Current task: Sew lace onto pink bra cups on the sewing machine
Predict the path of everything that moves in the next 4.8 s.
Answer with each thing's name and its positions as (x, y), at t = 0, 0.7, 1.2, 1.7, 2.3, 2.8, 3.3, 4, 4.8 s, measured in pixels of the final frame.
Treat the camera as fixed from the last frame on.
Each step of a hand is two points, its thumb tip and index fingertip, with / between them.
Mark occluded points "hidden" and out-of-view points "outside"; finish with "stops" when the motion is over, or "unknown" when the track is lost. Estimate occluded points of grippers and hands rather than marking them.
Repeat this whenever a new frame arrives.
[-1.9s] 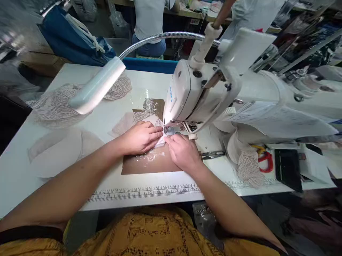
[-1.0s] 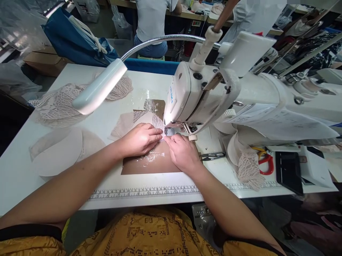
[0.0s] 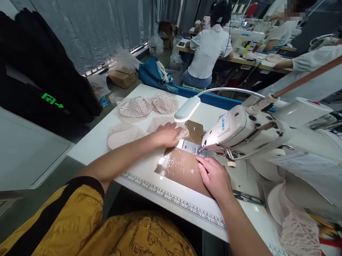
pink bra cup with lace and mesh: (125, 136) (141, 175) (179, 206) (180, 179) (183, 176) (179, 171) (178, 160) (177, 158) (176, 156)
left hand: (179, 139)/(182, 130) (146, 154)/(141, 153) (201, 187)/(200, 182) (193, 154)/(197, 155) (194, 167)/(196, 163) (192, 165)/(198, 153) (187, 155)/(196, 153) (194, 161)/(197, 158) (195, 167)/(200, 162)
right hand: (202, 163)/(196, 157) (202, 165)/(196, 158) (210, 164)/(203, 158) (198, 170)/(198, 176) (198, 168)/(197, 164) (198, 165)/(198, 159) (204, 163)/(199, 158) (207, 167)/(196, 160) (204, 164)/(197, 158)

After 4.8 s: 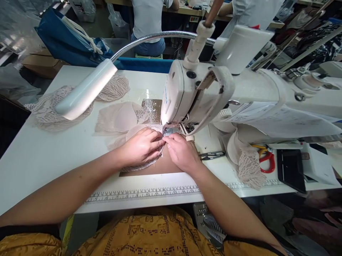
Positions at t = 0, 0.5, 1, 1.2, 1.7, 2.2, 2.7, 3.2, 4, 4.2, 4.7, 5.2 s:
pink bra cup with lace and mesh: (140, 148) (141, 147) (143, 145) (143, 143) (143, 137) (144, 135) (144, 135) (144, 134) (144, 132) stops
left hand: (161, 152)/(166, 143) (158, 146)/(166, 140) (158, 144)/(165, 141) (160, 143)/(164, 139) (157, 139)/(163, 132) (157, 147)/(162, 144) (155, 149)/(163, 143) (156, 149)/(165, 140) (156, 149)/(164, 141) (156, 150)/(163, 142) (156, 146)/(165, 142) (159, 147)/(161, 134)

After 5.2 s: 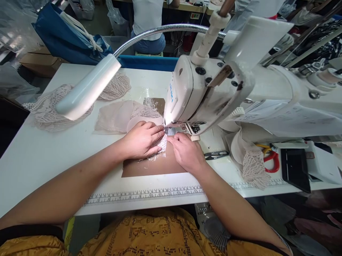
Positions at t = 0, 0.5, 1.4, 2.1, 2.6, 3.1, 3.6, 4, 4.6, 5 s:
pink bra cup with lace and mesh: (146, 130) (146, 128) (145, 124) (143, 124) (141, 136) (141, 136) (141, 135) (141, 131) (138, 127) (135, 123)
left hand: (162, 147)/(164, 133) (161, 150)/(166, 140) (161, 143)/(166, 138) (159, 140)/(162, 129) (161, 149)/(163, 144) (164, 149)/(167, 141) (163, 151)/(167, 143) (162, 148)/(166, 137) (157, 139)/(165, 133) (155, 135)/(163, 128)
right hand: (176, 144)/(167, 140) (172, 150)/(165, 150) (175, 144)/(166, 139) (175, 143)/(166, 138) (178, 143)/(172, 138) (174, 147)/(166, 144) (170, 150)/(166, 150) (170, 149)/(168, 149) (170, 145)/(166, 140) (169, 145)/(165, 139)

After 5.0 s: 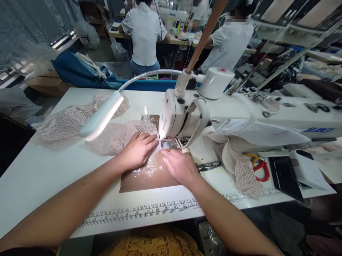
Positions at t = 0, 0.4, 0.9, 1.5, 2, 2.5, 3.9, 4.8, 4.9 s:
pink bra cup with lace and mesh: (134, 138) (127, 138) (114, 139) (147, 173) (147, 175) (153, 195) (150, 195) stops
black thread snips: (209, 166) (209, 166) (201, 168) (201, 161) (201, 164) (170, 158) (163, 164) stops
left hand: (152, 149)/(159, 141) (154, 150)/(155, 139) (136, 144)/(141, 145) (152, 158)/(153, 142) (150, 157)/(150, 152) (160, 172)/(161, 163) (160, 170)/(160, 171) (160, 172)/(154, 175) (160, 172)/(157, 173)
right hand: (165, 158)/(161, 152) (164, 158)/(160, 151) (208, 171)/(194, 159) (214, 165)/(204, 163) (210, 167)/(198, 159) (161, 163)/(162, 165) (164, 168)/(160, 165) (161, 167)/(157, 167) (161, 166)/(159, 166)

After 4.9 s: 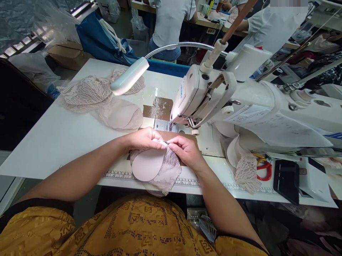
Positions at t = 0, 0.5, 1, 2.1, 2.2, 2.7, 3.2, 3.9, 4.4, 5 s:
black thread snips: (168, 144) (169, 142) (168, 147) (173, 142) (174, 147) (175, 143) (175, 143) (174, 147) (171, 146) (168, 146)
left hand: (167, 148)/(163, 150) (166, 150)/(163, 151) (165, 149)/(159, 152) (166, 151)/(161, 152) (166, 152)/(161, 152) (150, 146)/(154, 141) (167, 151)/(165, 150) (169, 148)/(159, 153) (168, 148)/(155, 151) (168, 151)/(151, 148)
right hand: (169, 144)/(166, 145) (169, 142)/(167, 144) (169, 149)/(165, 147) (170, 147)/(169, 143) (165, 151)/(166, 143) (168, 145)/(169, 150) (168, 145)/(167, 146) (169, 149)/(166, 145) (168, 148)/(164, 145) (165, 147)/(163, 146)

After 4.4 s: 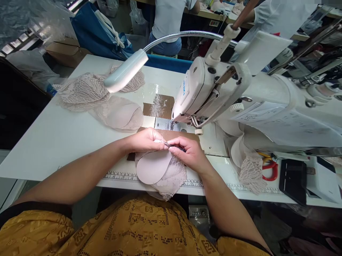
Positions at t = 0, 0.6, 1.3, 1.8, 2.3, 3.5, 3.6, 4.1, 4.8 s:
black thread snips: (172, 146) (169, 145) (168, 144) (168, 139) (172, 144) (169, 143) (168, 143) (168, 143) (165, 145)
left hand: (169, 148)/(156, 151) (170, 151)/(151, 148) (170, 152)/(155, 151) (171, 152)/(160, 151) (160, 149)/(160, 143) (166, 146)/(168, 144) (167, 146)/(168, 144) (165, 148)/(166, 145) (165, 148)/(156, 154)

